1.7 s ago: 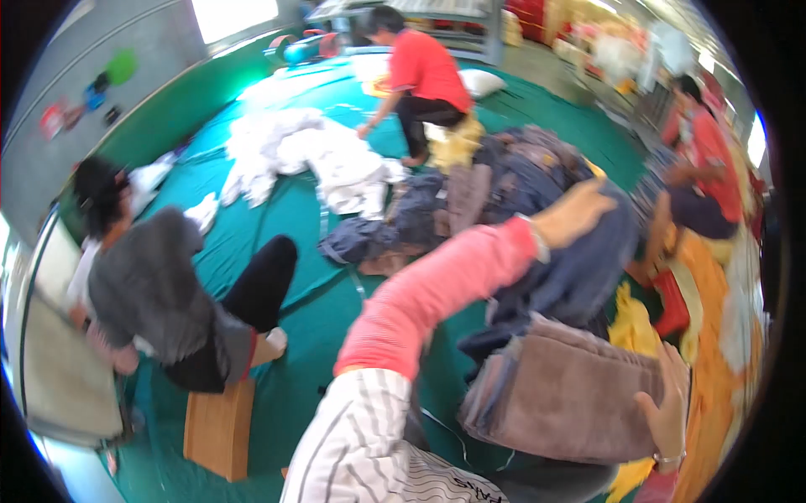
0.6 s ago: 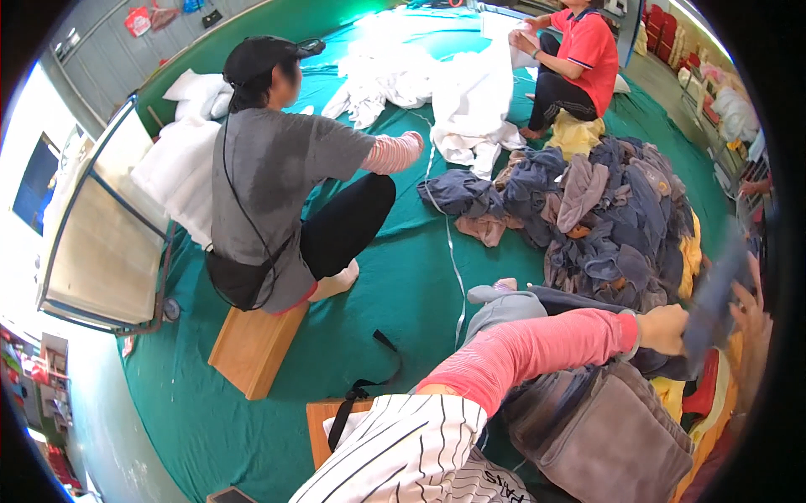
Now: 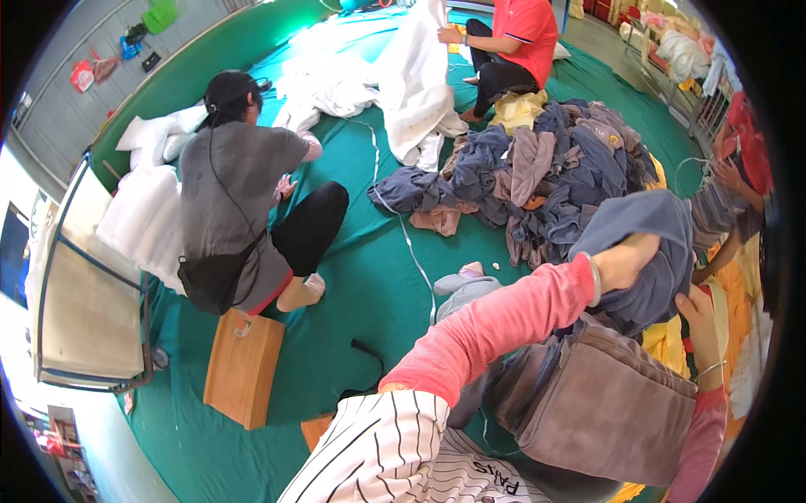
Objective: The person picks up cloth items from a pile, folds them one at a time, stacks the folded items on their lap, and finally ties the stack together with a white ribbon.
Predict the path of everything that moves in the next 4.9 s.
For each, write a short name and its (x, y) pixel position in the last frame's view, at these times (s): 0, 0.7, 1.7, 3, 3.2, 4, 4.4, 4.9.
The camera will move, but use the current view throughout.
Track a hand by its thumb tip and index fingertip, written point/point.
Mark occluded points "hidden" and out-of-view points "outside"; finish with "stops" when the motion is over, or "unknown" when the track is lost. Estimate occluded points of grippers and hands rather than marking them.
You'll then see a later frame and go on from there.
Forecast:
dark blue-grey towel: (645, 262) (658, 284) (680, 295) (716, 387) (679, 434) (652, 405) (647, 403) (645, 399)
left hand: (645, 263)/(666, 226) (645, 212)/(666, 237) (694, 208)/(678, 219) (707, 368)/(714, 360) (615, 487)/(624, 477) (591, 421)/(627, 390) (597, 389)/(619, 380) (552, 423)/(596, 416)
right hand: (679, 299)/(669, 288) (743, 291)/(737, 269) unknown

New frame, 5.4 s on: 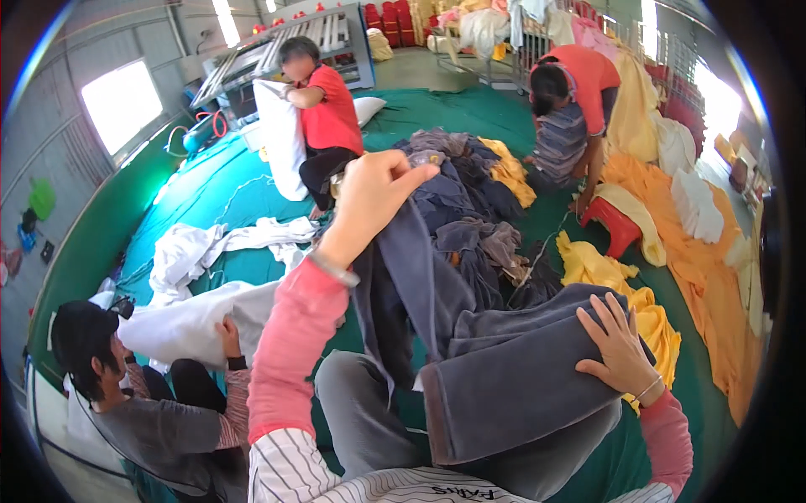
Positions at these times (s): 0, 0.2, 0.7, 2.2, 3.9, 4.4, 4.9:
dark blue-grey towel: (529, 375) (524, 368) (532, 366) (544, 358) (544, 358) (544, 358) hidden
dark blue-grey towel: (401, 277) (431, 270) (494, 263) (543, 215) (540, 202) (590, 209) (596, 362)
stack of folded towels: (516, 396) (511, 384) (511, 377) (529, 372) (529, 372) (529, 372) hidden
left hand: (432, 172)/(401, 187) (473, 200)/(439, 213) (510, 200)/(510, 204) (522, 139)/(555, 146) (497, 122)/(482, 130) (494, 197)/(513, 180) (491, 413)/(522, 410)
right hand: (576, 369)/(585, 316) (582, 359)/(591, 308) (591, 351)/(595, 299) (572, 231)/(549, 223) unknown

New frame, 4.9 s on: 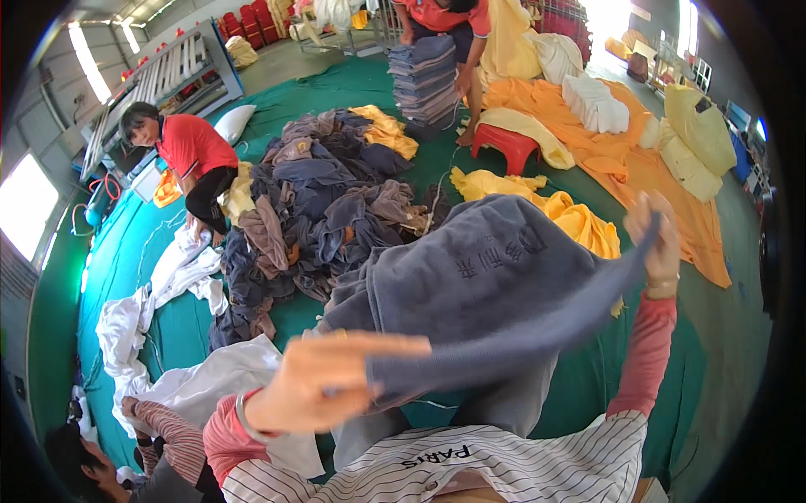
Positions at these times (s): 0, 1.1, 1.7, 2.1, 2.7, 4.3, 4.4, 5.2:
dark blue-grey towel: (491, 289) (461, 280) (484, 278) (493, 284) (471, 291) (489, 297) (488, 295) (458, 275)
stack of folded towels: hidden (450, 328) (466, 316) (470, 316) (443, 321) (432, 330) (431, 329) (438, 305)
white ribbon: hidden hidden hidden hidden (423, 218) (370, 263) (369, 263) (407, 228)
left hand: (377, 381)/(407, 370) (445, 364)/(458, 284) (454, 350)/(465, 273) (465, 350)/(476, 273) (484, 341)/(488, 270) (533, 354)/(526, 292) (534, 354)/(528, 292) (433, 271)/(435, 276)
right hand: (667, 215)/(651, 194) (561, 244)/(550, 241) (490, 366)/(491, 367) (467, 379)/(467, 381) (482, 389)/(476, 393) (531, 323)/(549, 343) (527, 323)/(549, 341) (480, 301)/(496, 302)

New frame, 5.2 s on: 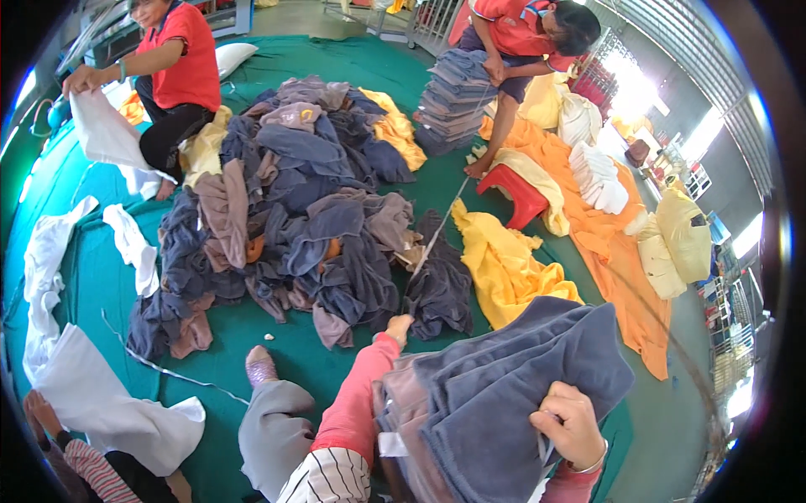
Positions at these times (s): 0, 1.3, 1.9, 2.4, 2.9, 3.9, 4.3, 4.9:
dark blue-grey towel: (516, 390) (533, 381) (529, 392) (506, 421) (514, 408) (536, 407) (520, 383) (525, 385)
stack of folded towels: (472, 409) (506, 406) (509, 418) (489, 455) (494, 452) (507, 447) (492, 424) (498, 419)
white ribbon: (418, 270) (467, 268) (543, 303) (624, 312) (585, 386) (600, 414) (595, 444) (602, 422)
left hand: (415, 313)/(412, 316) (438, 286)/(436, 292) (576, 249)/(568, 276) (632, 354)/(603, 381) (573, 419)/(553, 428) (556, 455)/(545, 447) (540, 450)/(535, 440) (540, 461)/(529, 449)
right hand: (530, 421)/(544, 423) (508, 420)/(517, 420) (501, 422)/(507, 421) (504, 427)/(513, 426) (550, 457)/(544, 454) (636, 458)/(609, 465) unknown

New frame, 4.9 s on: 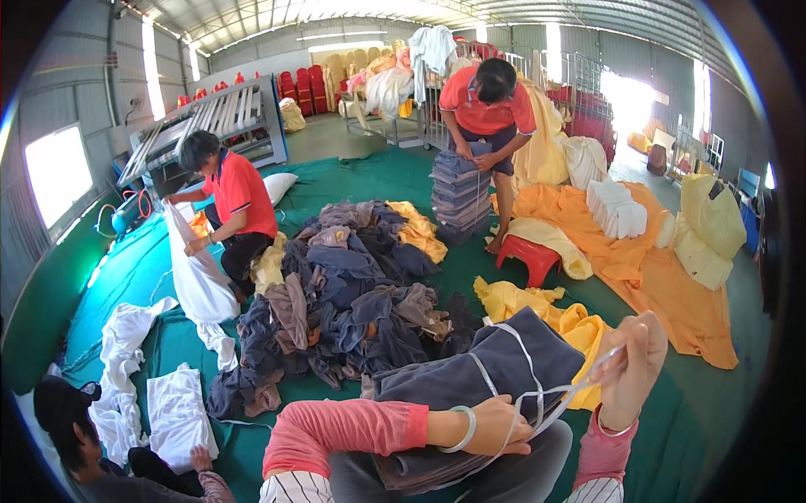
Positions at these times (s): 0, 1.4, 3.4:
dark blue-grey towel: (476, 377) (472, 381) (493, 389)
white ribbon: (539, 392) (529, 381) (557, 422)
right hand: (647, 322)/(624, 348) (615, 438)/(610, 440) (704, 302)/(690, 265)

